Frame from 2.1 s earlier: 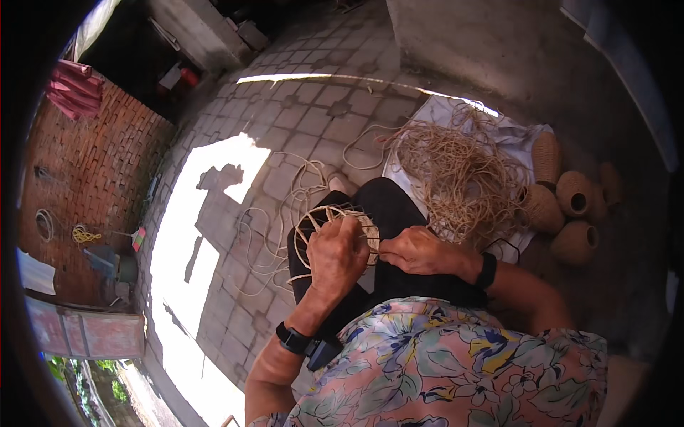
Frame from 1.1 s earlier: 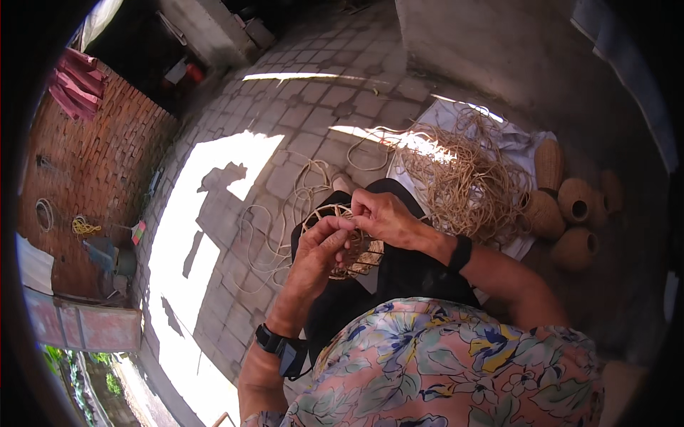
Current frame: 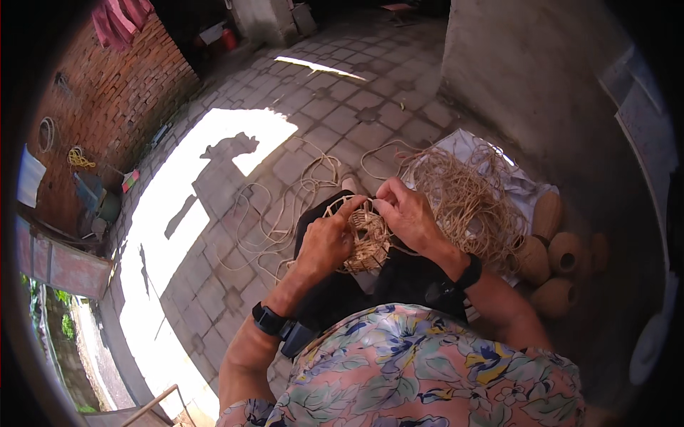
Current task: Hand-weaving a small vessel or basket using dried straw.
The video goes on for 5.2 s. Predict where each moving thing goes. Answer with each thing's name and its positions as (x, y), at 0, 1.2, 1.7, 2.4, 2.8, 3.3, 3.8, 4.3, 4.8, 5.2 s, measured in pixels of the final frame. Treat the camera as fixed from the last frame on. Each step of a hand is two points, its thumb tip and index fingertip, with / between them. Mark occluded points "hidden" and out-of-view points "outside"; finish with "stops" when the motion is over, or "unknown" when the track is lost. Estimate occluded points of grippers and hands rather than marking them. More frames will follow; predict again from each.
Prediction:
small unfinished woven straw basket: (361, 235) (346, 242) (348, 240) (358, 235) (360, 234) (360, 233) (350, 236) (348, 238) (349, 237) (355, 236)
twisted straw weaving strand: (371, 200) (317, 232) (330, 246) (310, 260) (327, 251) (309, 268) (327, 255) (336, 229) (319, 235) (302, 238)
left hand: (349, 234)/(361, 197) (315, 238)/(317, 232) (340, 257)/(335, 251) (289, 268)/(283, 260) (330, 258)/(326, 254) (243, 289)/(239, 279) (324, 264)/(321, 261) (341, 228)/(334, 221) (325, 238)/(321, 228) (341, 262)/(336, 254)
right hand: (376, 213)/(379, 202) (358, 225)/(362, 222) (347, 237)/(348, 235) (391, 211)/(390, 198) (389, 211)/(389, 200) (391, 209)/(391, 197) (367, 240)/(355, 234) (364, 247)/(353, 244) (357, 260)/(356, 249) (349, 261)/(350, 261)

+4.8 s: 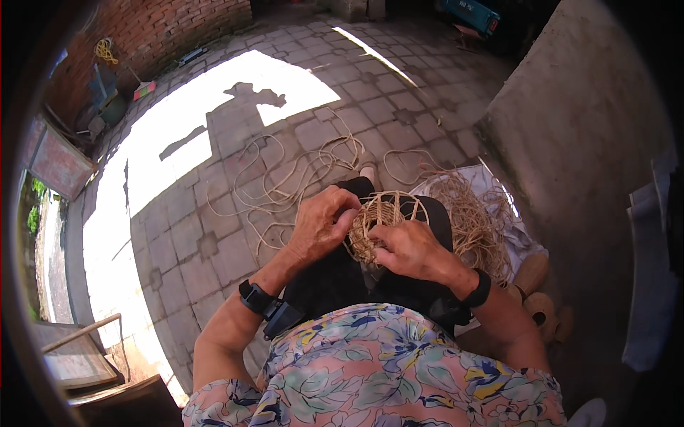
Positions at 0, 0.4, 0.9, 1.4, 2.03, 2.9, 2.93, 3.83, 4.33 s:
small unfinished woven straw basket: (378, 226) (385, 227) (386, 226) (393, 220) (387, 227) (385, 226) (386, 226) (388, 227) (401, 226)
twisted straw weaving strand: (355, 213) (333, 211) (337, 204) (259, 216) (385, 225) (353, 191) (353, 191) (353, 194) (438, 214)
left hand: (355, 219)/(355, 207) (359, 248)/(359, 239) (346, 246)/(342, 244) (169, 208)/(158, 191) (369, 233)/(367, 229) (376, 258)/(367, 234) (375, 257)/(365, 233) (378, 259)/(369, 236) (394, 239)/(394, 232)
right hand: (379, 251)/(381, 240) (372, 250)/(371, 250) (375, 245)/(372, 240) (346, 233)/(351, 227) (408, 213)/(414, 217) (398, 218)/(401, 201) (409, 217)/(411, 202) (405, 228)/(406, 205) (448, 220)/(441, 226)

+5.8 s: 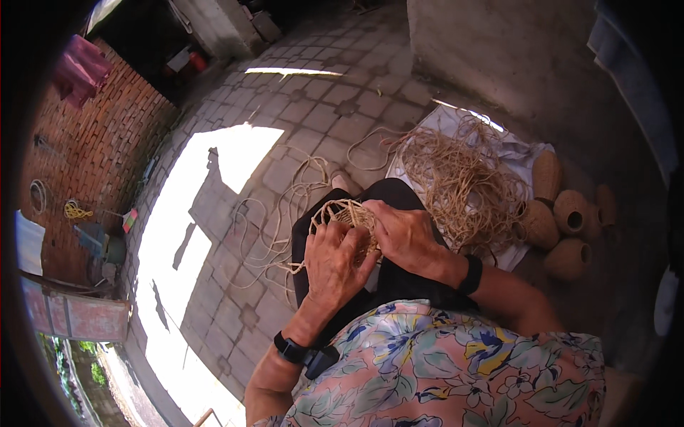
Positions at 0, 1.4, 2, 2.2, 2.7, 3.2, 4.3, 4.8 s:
small unfinished woven straw basket: (346, 226) (350, 231) (351, 232) (350, 233) (350, 242) (352, 242) (358, 231) (345, 236)
twisted straw weaving strand: (342, 205) (366, 214) (376, 235) (372, 226) (424, 220) (350, 217) (363, 207) (310, 217)
left hand: (372, 253)/(364, 234) (357, 252)/(354, 239) (358, 241)/(349, 239) (358, 238)/(356, 225) (346, 230)/(368, 198) (348, 234)/(343, 212) (347, 219)/(356, 215) (303, 227)/(304, 210)
right hand: (374, 224)/(372, 199) (373, 211)/(379, 207) (384, 237)/(384, 233) (377, 231)/(384, 230) (368, 233)/(370, 225) (353, 219)/(355, 213) (371, 200)/(377, 208) (370, 245)/(362, 228)

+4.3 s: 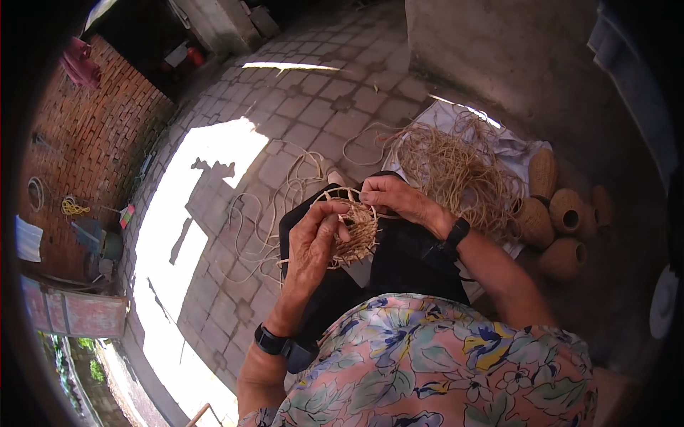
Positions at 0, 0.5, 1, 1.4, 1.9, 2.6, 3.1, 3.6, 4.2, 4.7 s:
small unfinished woven straw basket: (348, 227) (335, 232) (333, 233) (338, 232) (333, 233) (318, 243) (329, 239) (339, 230) (334, 231) (330, 235)
twisted straw weaving strand: (353, 203) (300, 213) (325, 195) (332, 196) (295, 232) (287, 236) (298, 243) (299, 247) (294, 277) (313, 261)
left hand: (337, 215)/(346, 211) (294, 223)/(295, 206) (320, 203)/(316, 176) (330, 222)/(333, 169) (284, 240)/(285, 219) (281, 235)/(278, 219) (318, 254)/(316, 244) (304, 253)/(301, 250) (255, 313)/(254, 319) (309, 267)/(307, 265)
right hand: (362, 196)/(369, 204) (360, 241)/(353, 224) (352, 256)/(346, 227) (354, 259)/(348, 234) (356, 256)/(349, 225) (332, 230)/(325, 224) (336, 236)/(330, 232) (359, 186)/(354, 176) (369, 208)/(353, 200) (335, 252)/(326, 236)

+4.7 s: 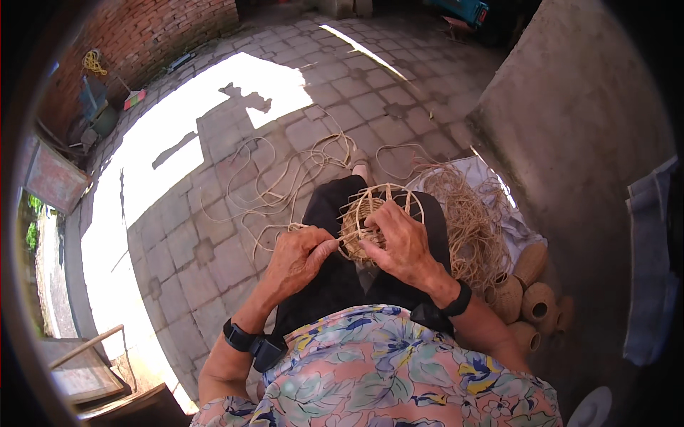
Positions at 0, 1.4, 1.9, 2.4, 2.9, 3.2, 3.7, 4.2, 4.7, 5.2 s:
twisted straw weaving strand: (342, 240) (378, 237) (403, 278) (381, 277) (339, 269) (301, 223) (354, 192) (426, 235) (347, 246) (328, 263)
left hand: (336, 244)/(331, 241) (357, 228)/(349, 221) (346, 228)/(341, 212) (346, 239)/(346, 230) (347, 242)/(340, 238) (260, 216)/(258, 219) (305, 209)/(305, 209) (364, 223)/(353, 223) (363, 224)/(359, 226) (361, 224)/(367, 225)
right hand: (369, 242)/(372, 223) (389, 205)/(391, 206) (388, 213)/(392, 212) (373, 241)/(362, 241) (371, 238)/(365, 239) (371, 225)/(368, 218) (395, 208)/(402, 211) (409, 198)/(409, 199) (366, 208)/(370, 200) (409, 219)/(412, 202)

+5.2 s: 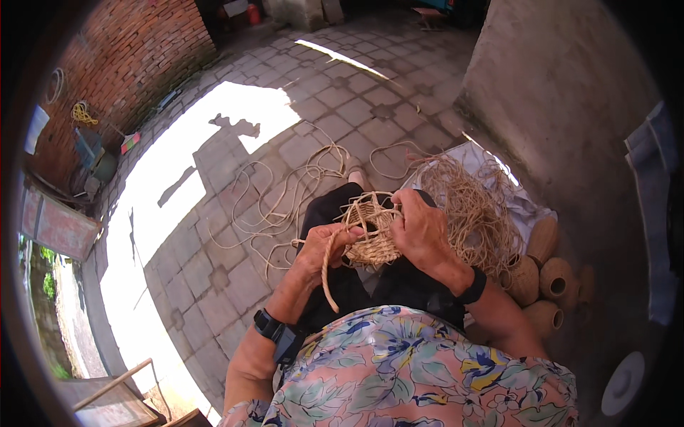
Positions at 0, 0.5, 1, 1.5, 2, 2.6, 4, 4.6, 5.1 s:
twisted straw weaving strand: (326, 272) (420, 197) (422, 211) (432, 219) (447, 226) (401, 172) (409, 223) (414, 225) (394, 233)
left hand: (351, 230)/(359, 231) (350, 232)/(363, 227) (354, 225)/(348, 232) (336, 216)/(339, 233) (337, 226)/(340, 237) (367, 234)/(363, 229) (359, 222)/(363, 218) (390, 233)/(391, 225) (386, 231)/(392, 219)
right hand: (398, 218)/(398, 200) (443, 191)/(433, 192) (421, 216)/(402, 215) (409, 218)/(394, 227) (408, 223)/(403, 234) (370, 209)/(368, 201) (421, 242)/(429, 239) (429, 228)/(430, 212) (399, 246)/(401, 240)

